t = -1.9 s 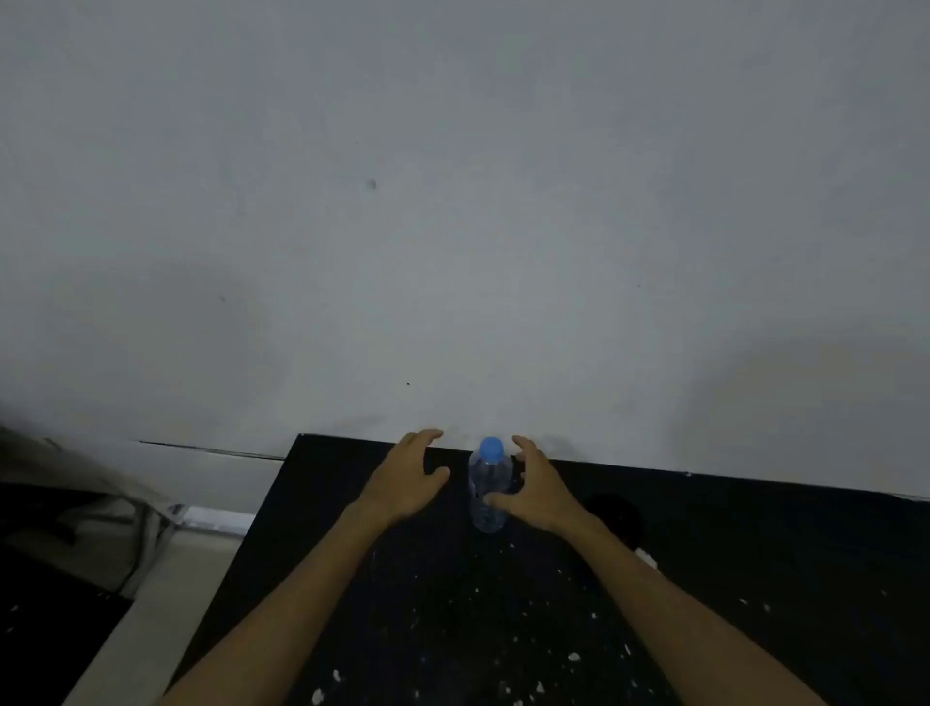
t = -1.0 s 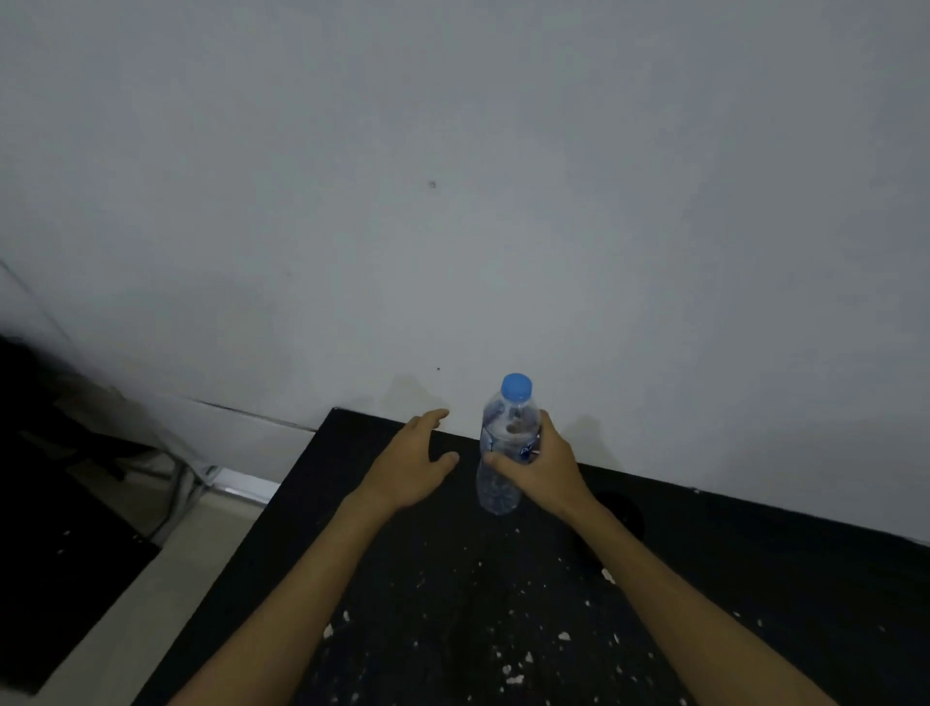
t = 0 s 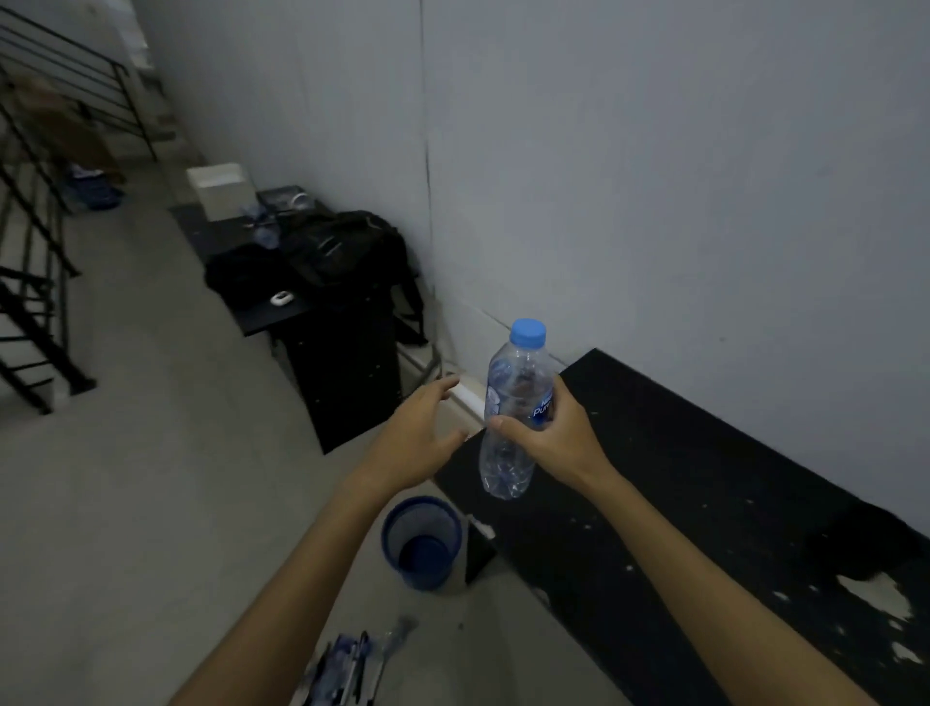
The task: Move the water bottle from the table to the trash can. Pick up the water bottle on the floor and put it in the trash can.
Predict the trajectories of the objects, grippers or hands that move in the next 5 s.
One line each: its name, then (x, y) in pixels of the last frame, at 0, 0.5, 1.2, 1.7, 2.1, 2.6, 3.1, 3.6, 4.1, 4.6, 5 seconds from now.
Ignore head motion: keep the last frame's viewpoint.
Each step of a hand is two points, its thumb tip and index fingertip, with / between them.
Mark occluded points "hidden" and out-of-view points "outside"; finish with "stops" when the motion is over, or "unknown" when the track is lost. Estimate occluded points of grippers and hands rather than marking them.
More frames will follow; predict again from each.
tall clear water bottle with blue cap: (516, 409) (366, 477) (383, 538) (406, 552) (395, 554) stops
crushed clear bottle with blue cap: (397, 635) (397, 635) (397, 635) (397, 635) (397, 635) (384, 648) (364, 576) (419, 540) hidden hidden hidden
small crushed bottle with purple cap: hidden (303, 657) (303, 657) (303, 657) (303, 657) (299, 659) (305, 648) (366, 551) hidden hidden hidden
left hand: (470, 425)/(456, 370) (332, 485)/(324, 444) (357, 558)/(349, 532) (375, 574)/(367, 551) (349, 597)/(342, 576) (311, 663)/(292, 650) (319, 647)/(287, 645) (376, 548)/(350, 529) (423, 533)/(404, 507) (360, 577)/(341, 558) (323, 662)/(295, 656)
right hand: (494, 424)/(513, 380) (341, 493)/(360, 448) (372, 551)/(382, 520) (397, 559)/(408, 531) (371, 588)/(369, 571) (403, 645)/(386, 633) (367, 590)/(364, 561) (414, 547)/(425, 527) (433, 523)/(437, 508) (365, 581)/(357, 574) (338, 666)/(315, 654)

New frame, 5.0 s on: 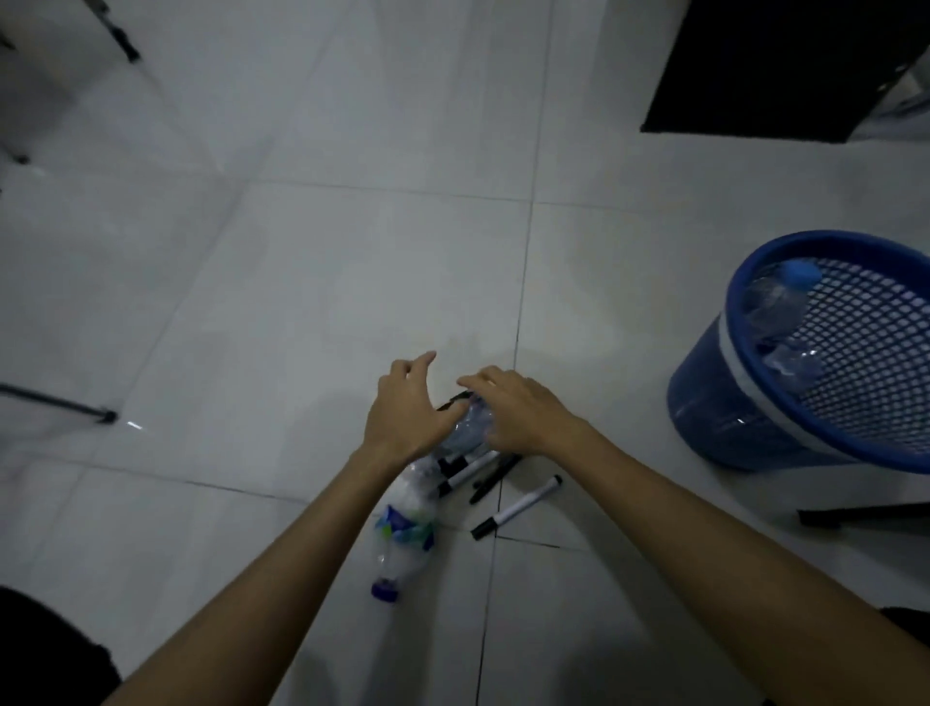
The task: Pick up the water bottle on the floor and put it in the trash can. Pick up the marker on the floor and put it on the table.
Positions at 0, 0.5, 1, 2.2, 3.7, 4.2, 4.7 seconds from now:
crumpled clear bottle with purple cap and label: (468, 426) (452, 413) (636, 257) hidden hidden hidden hidden
clear bottle with green and blue label: (407, 527) (402, 555) (560, 367) hidden hidden hidden hidden
bunch of white markers with black caps: (491, 483) (491, 483) (491, 483) (491, 483) (491, 483) (419, 412) (382, 431)
left hand: (465, 397)/(430, 347) (443, 485)/(401, 442) (589, 293)/(565, 263) (830, 308)/(779, 255) (445, 396)/(447, 377) (426, 383)/(453, 398) (384, 395)/(376, 407)
right hand: (484, 427)/(462, 376) (481, 433)/(471, 394) (655, 300)/(680, 245) (911, 296)/outside (537, 482)/(532, 478) (441, 449)/(434, 415) (488, 462)/(479, 445)

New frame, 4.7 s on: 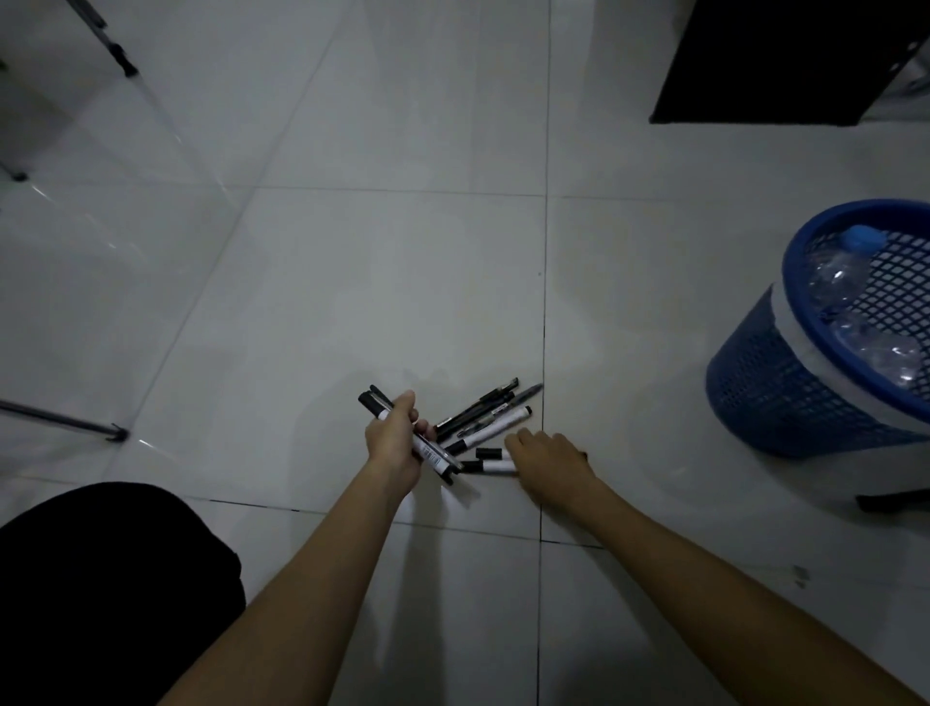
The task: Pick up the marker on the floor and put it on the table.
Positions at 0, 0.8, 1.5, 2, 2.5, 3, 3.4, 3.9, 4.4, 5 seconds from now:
bunch of white markers with black caps: (411, 435) (398, 457) (409, 447) (416, 386) outside hidden hidden hidden hidden hidden
bunch of dark pens and a white marker: (487, 415) (467, 415) (487, 405) (521, 283) hidden hidden hidden hidden hidden hidden
left hand: (415, 396)/(409, 408) (380, 419)/(384, 434) (400, 402)/(402, 420) (420, 310)/(413, 315) unknown
right hand: (525, 463)/(514, 445) (460, 436)/(436, 397) (491, 412)/(497, 409) (501, 315)/(524, 328) unknown

